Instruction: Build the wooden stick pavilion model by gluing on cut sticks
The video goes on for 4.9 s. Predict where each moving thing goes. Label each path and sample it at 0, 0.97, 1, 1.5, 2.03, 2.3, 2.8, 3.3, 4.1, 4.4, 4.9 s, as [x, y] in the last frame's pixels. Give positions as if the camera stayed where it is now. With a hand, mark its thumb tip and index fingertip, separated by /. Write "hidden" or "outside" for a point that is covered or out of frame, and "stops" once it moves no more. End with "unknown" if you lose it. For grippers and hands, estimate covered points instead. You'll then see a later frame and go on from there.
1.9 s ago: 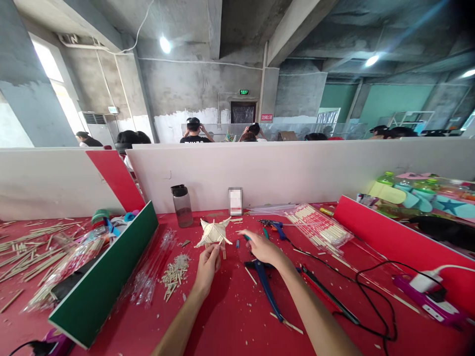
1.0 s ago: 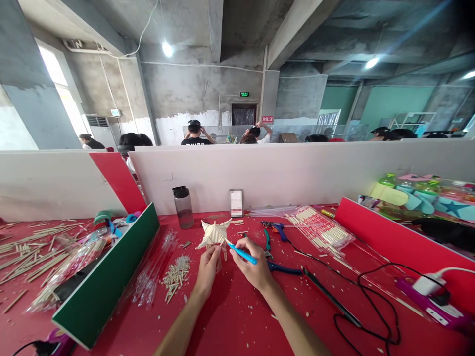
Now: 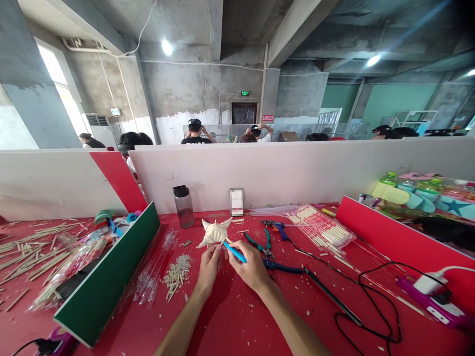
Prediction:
blue marker pen: [235, 253] [236, 253] [236, 253] [268, 240] [271, 238] [273, 237] [275, 231] [272, 230] [258, 255] [256, 250] [258, 250]
short wooden stick: [220, 244] [221, 244] [221, 244] [221, 245] [225, 247] [230, 250] [229, 243] [241, 239] [242, 240] [242, 239] [247, 243]
left hand: [222, 245]/[225, 252] [222, 245]/[226, 251] [222, 245]/[226, 251] [222, 245]/[226, 250] [228, 250]/[226, 260] [232, 252]/[231, 261] [232, 243]/[231, 251] [241, 241]/[242, 244] [246, 243]/[243, 242] [246, 243]/[242, 243] [251, 246]/[248, 245]
right hand: [231, 252]/[228, 250] [231, 252]/[229, 249] [231, 252]/[228, 249] [262, 237]/[259, 232] [266, 235]/[260, 233] [267, 235]/[262, 232] [272, 232]/[265, 229] [269, 235]/[269, 226] [259, 257]/[256, 258] [258, 254]/[256, 257] [254, 251]/[246, 237]

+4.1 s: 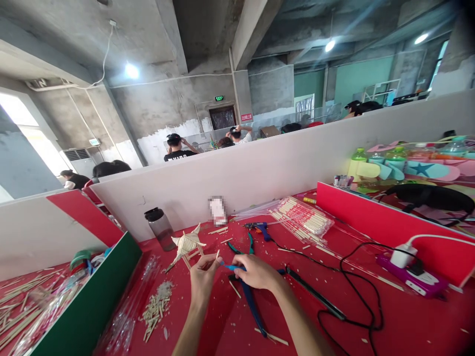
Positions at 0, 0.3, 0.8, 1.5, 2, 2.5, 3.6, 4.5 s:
blue marker pen: [235, 268] [232, 263] [233, 264] [236, 248] [218, 282] stops
large dark blue cutter: [246, 288] [246, 288] [246, 288] [246, 288] [236, 281] [240, 277] [215, 260] [215, 259]
short wooden stick: [217, 255] [218, 254] [223, 257] [210, 263] [211, 267] [208, 266] [206, 266] [204, 267]
left hand: [221, 258]/[219, 257] [221, 258]/[219, 258] [226, 260]/[225, 259] [213, 269]/[212, 271] [215, 271]/[214, 274] [209, 267]/[213, 263] [205, 267]/[208, 258] [206, 268]/[208, 261]
right hand: [237, 270]/[234, 272] [234, 266]/[232, 270] [229, 265]/[220, 252] [232, 246]/[227, 243] [237, 269]/[242, 264] [250, 287]/[254, 266] [225, 265]/[223, 264] [227, 264]/[223, 261]

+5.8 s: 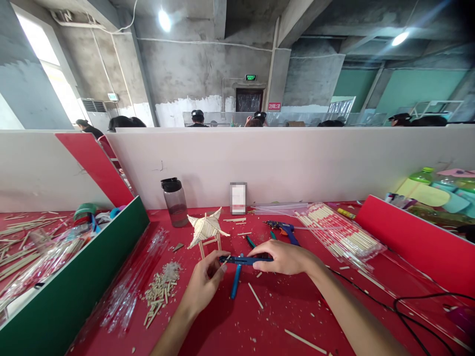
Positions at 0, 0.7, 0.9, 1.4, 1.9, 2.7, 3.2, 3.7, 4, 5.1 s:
large dark blue cutter: [249, 260] [243, 261] [243, 264] [241, 270] [238, 269] [254, 261] [251, 266] [253, 282] stops
short wooden stick: [225, 261] [222, 260] [220, 262] hidden hidden [219, 260] [223, 264] [231, 268] [234, 271] [237, 275]
left hand: [229, 263]/[230, 257] [224, 265]/[227, 257] [220, 269]/[227, 258] [219, 264]/[221, 270] [213, 262]/[216, 268] [218, 260]/[219, 266] [229, 266]/[226, 264] [230, 268]/[232, 267] [233, 272]/[232, 269] [239, 275]/[238, 279]
right hand: [255, 266]/[247, 260] [245, 267]/[259, 270] [245, 268]/[257, 269] [242, 283]/[250, 267] [236, 283]/[245, 267] [259, 271]/[264, 256] [252, 281]/[261, 259] [238, 263]/[233, 262] [238, 271]/[235, 272] [240, 274]/[241, 277]

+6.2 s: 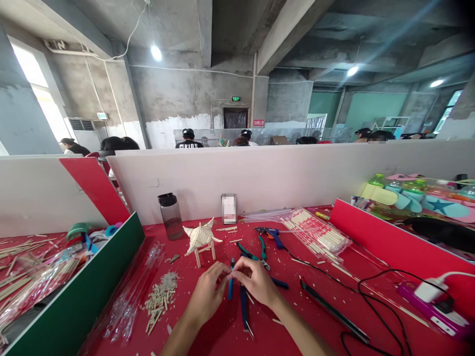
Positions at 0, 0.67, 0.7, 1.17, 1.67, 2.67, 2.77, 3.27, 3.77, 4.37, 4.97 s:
short wooden stick: [230, 274] [237, 281] [237, 281] [229, 266] [220, 252] [213, 246] [213, 246] [210, 246] [209, 246] stops
left hand: [231, 273]/[234, 279] [233, 283]/[237, 289] [233, 283]/[237, 289] unknown
right hand: [232, 271]/[234, 275] [236, 212]/[239, 206] [236, 212]/[238, 207] [235, 210]/[237, 209] [233, 207]/[232, 210] [220, 244]/[211, 238] [220, 244]/[211, 239] [220, 245]/[210, 240] [216, 244]/[209, 240] [212, 242]/[208, 240] [210, 241]/[207, 241]

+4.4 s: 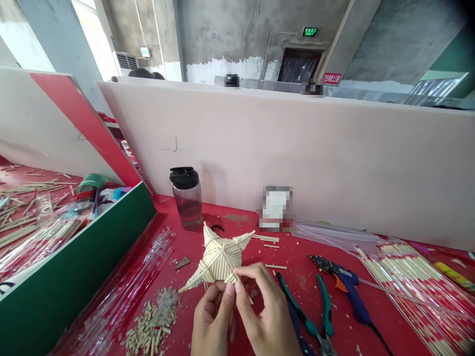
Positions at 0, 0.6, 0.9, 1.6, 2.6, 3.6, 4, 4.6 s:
short wooden stick: [231, 281] [230, 282] [231, 282] [232, 282] [253, 308] hidden hidden hidden
left hand: [236, 285]/[236, 293] [232, 287]/[231, 292] [234, 287]/[232, 291] [234, 290]/[234, 290] [256, 317]/[251, 322] outside unknown
right hand: [241, 285]/[235, 277] [239, 281]/[233, 279] [237, 284]/[233, 278] [237, 284]/[236, 281] [321, 318]/[318, 321] outside/[250, 345] [310, 320]/[308, 316] [350, 288]/[343, 276]

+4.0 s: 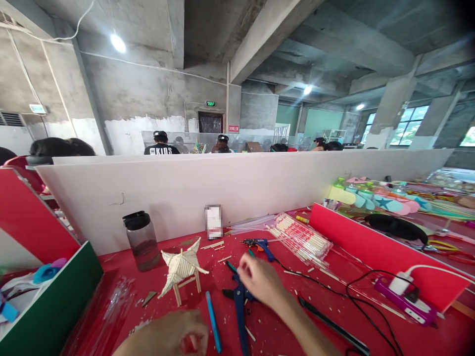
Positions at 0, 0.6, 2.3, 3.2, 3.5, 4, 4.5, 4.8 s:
right hand: [241, 270]/[242, 271] [260, 247]/[259, 244] [259, 259]/[265, 262] [217, 230]/[215, 215] [218, 229]/[215, 216] [216, 231]/[212, 220] [219, 233]/[214, 222] [221, 232]/[217, 221]

